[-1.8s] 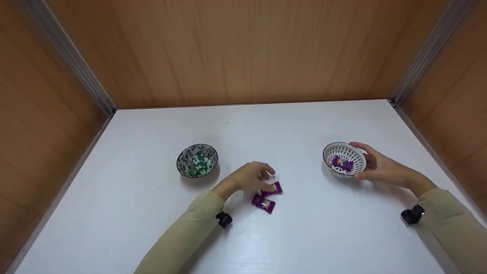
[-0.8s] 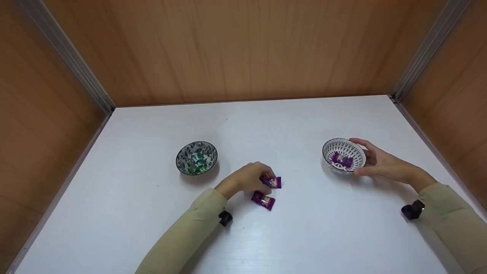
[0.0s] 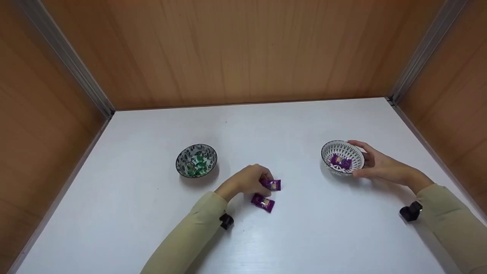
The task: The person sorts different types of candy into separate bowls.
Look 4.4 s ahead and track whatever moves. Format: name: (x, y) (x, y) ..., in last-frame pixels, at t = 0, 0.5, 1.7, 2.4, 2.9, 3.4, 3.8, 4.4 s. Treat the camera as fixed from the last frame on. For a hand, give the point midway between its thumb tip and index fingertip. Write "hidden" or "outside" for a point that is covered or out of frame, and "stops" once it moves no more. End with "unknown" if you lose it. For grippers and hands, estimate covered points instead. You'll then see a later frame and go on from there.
purple wrapped candy: (272, 185) (272, 183) (304, 173) (324, 161) (333, 157) (336, 160) (338, 163) (334, 159)
left hand: (268, 190) (268, 189) (300, 180) (323, 170) (326, 163) (327, 161) stops

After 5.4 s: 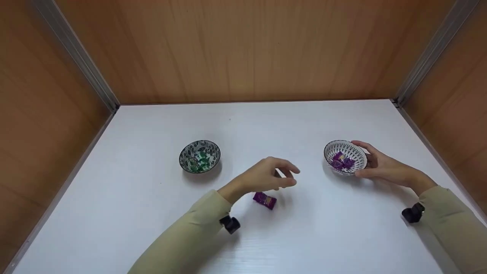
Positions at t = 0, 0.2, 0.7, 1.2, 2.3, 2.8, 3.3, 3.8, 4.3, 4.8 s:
purple wrapped candy: (265, 200) (265, 200) (265, 200) (269, 200) (269, 201) (269, 200) (280, 193) (299, 183) (316, 179) (333, 166)
left hand: (296, 179) (277, 185) (264, 200) (264, 206) (264, 207) (264, 206) (273, 200) (295, 191) (311, 186) (328, 173)

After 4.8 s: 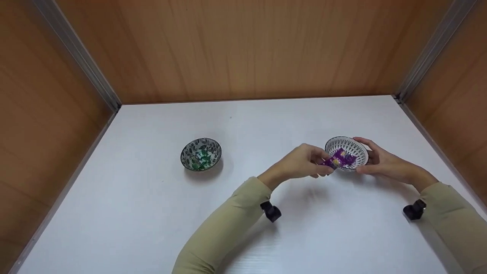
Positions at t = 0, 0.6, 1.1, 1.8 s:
purple wrapped candy: (334, 161) (342, 151) (340, 148) (343, 154)
left hand: (329, 169) (333, 156) (335, 154) (334, 151)

